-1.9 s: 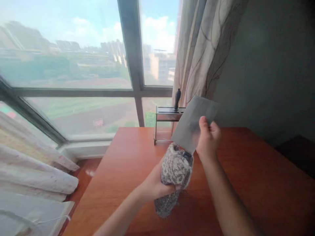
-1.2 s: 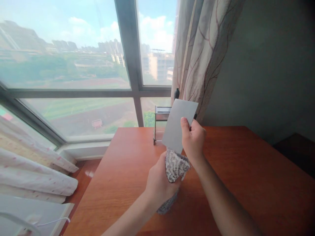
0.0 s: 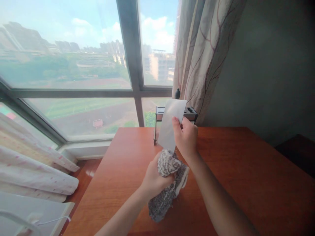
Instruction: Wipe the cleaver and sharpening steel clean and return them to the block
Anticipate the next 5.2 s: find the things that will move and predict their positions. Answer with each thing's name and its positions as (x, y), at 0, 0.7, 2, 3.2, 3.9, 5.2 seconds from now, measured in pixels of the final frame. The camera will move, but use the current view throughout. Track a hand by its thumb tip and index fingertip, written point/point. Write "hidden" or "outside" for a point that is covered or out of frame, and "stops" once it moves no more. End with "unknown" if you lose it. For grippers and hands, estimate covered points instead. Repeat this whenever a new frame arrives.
steel cleaver with dark handle: (169, 132) (184, 124) (190, 122) (193, 141) (185, 145) (198, 143)
gray fluffy cloth: (168, 184) (169, 191) (168, 183) (159, 165) (168, 179) (152, 146)
left hand: (174, 176)/(173, 160) (174, 178)/(178, 162) (163, 159)/(166, 152) (157, 151)/(156, 148) (167, 161)/(168, 155) (143, 158)/(150, 137)
right hand: (175, 118)/(176, 129) (194, 106)/(192, 115) (207, 109)/(203, 119) (208, 147)/(201, 151) (201, 146)/(195, 152) (216, 148)/(209, 152)

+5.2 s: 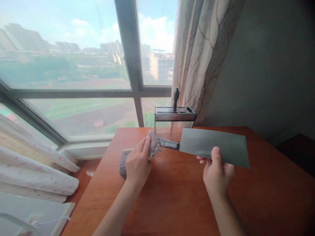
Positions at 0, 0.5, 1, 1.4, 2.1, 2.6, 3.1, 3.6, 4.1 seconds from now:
steel cleaver with dark handle: (198, 144) (192, 145) (192, 145) (188, 145) (190, 145) (192, 145) (196, 144) (191, 146) (185, 149)
gray fluffy cloth: (152, 147) (158, 147) (156, 147) (158, 147) (163, 152) (158, 148) (153, 146) (154, 172) (152, 178)
left hand: (143, 159)/(150, 137) (153, 162)/(158, 141) (151, 160)/(159, 144) (158, 161)/(164, 146) (164, 169)/(175, 154) (157, 163)/(166, 148) (151, 160)/(160, 143) (154, 161)/(155, 144) (156, 171)/(159, 150)
right hand: (216, 148)/(209, 152) (204, 148)/(195, 158) (205, 147)/(197, 153) (199, 147)/(191, 159) (202, 147)/(193, 158) (202, 147)/(194, 158) (209, 146)/(201, 154) (206, 146)/(207, 152) (199, 145)/(200, 150)

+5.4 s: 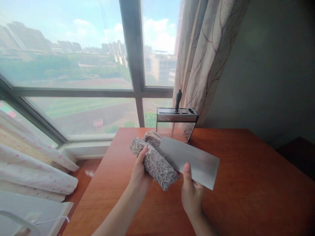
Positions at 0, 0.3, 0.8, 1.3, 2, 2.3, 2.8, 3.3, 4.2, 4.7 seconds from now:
steel cleaver with dark handle: (177, 156) (180, 158) (187, 154) (181, 153) (171, 156) (173, 154) (174, 155) (167, 154) (162, 151) (168, 157)
gray fluffy cloth: (155, 163) (149, 158) (150, 161) (147, 155) (152, 161) (153, 160) (148, 157) (142, 154) (154, 167) (157, 168)
left hand: (148, 148)/(152, 147) (142, 145)/(146, 144) (145, 147)/(148, 146) (139, 146)/(145, 143) (146, 149)/(149, 148) (148, 148)/(149, 145) (141, 146)/(145, 144) (136, 144)/(139, 142) (154, 153)/(153, 150) (161, 158)/(157, 153)
right hand: (185, 166)/(183, 162) (191, 167)/(185, 169) (203, 160)/(198, 165) (192, 160)/(187, 163) (181, 165)/(180, 159) (185, 166)/(183, 162) (188, 168)/(184, 164) (193, 173)/(183, 172) (171, 181)/(163, 176) (189, 142)/(184, 137)

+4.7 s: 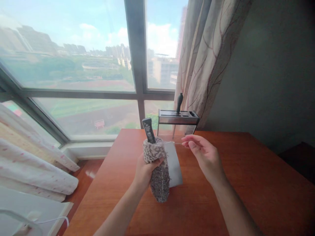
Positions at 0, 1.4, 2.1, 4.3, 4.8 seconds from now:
steel cleaver with dark handle: (169, 159) (178, 80) (173, 84) (172, 86) (171, 103)
gray fluffy cloth: (158, 169) (167, 171) stops
left hand: (162, 159)/(158, 154) (172, 165)/(169, 157) (171, 164)/(167, 155) stops
right hand: (190, 144)/(185, 139) (172, 28)/(175, 34) (167, 44)/(169, 45) (165, 46)/(166, 49) (164, 77)/(165, 72)

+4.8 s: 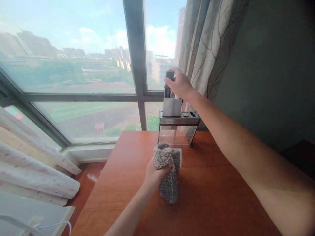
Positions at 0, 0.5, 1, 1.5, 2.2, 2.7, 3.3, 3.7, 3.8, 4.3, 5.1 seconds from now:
steel cleaver with dark handle: (172, 105) (168, 122) (168, 125) stops
sharpening steel with black handle: (176, 131) (176, 131) (176, 131) (176, 131) (179, 109) (194, 74) (212, 111) (174, 175) (170, 179) (168, 179) (161, 191)
gray fluffy cloth: (168, 172) (168, 173) (167, 172) (168, 173) (168, 173) (168, 173) (166, 168) (158, 165) (156, 164) (156, 164) (143, 155)
left hand: (172, 164)/(168, 155) (172, 164)/(168, 156) (172, 164)/(168, 156) (172, 164)/(168, 154) (171, 164)/(168, 156) (172, 164)/(168, 155) (156, 155)/(164, 156) (144, 150)/(156, 148) (141, 150)/(154, 148) (141, 151)/(154, 148) (143, 151)/(147, 147)
right hand: (164, 79)/(166, 74) (163, 99)/(163, 93) (163, 105)/(162, 97) (179, 92)/(184, 93) (175, 103)/(181, 109) (195, 47)/(196, 61) (229, 102)/(222, 101) (184, 193)/(180, 180) (182, 204)/(178, 183) (173, 187)/(168, 190) (167, 204)/(164, 207)

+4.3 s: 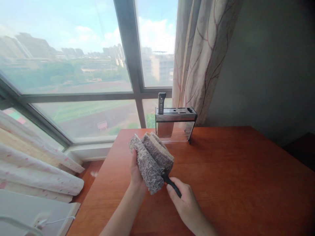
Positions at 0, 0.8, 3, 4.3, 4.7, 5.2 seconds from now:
sharpening steel with black handle: (164, 176) (157, 188) (162, 190) (175, 190) (180, 183) (180, 189)
gray fluffy cloth: (152, 162) (138, 153) (145, 155) (137, 152) stops
left hand: (136, 149)/(149, 146) (138, 149)/(142, 145) (141, 151)/(147, 150) (129, 147)/(136, 140) (133, 147)/(139, 140) (131, 150)/(138, 143)
right hand: (168, 184)/(163, 187) (162, 201)/(160, 203) (168, 202)/(161, 206) (182, 198)/(177, 195) (189, 192)/(184, 184) (187, 190)/(182, 192)

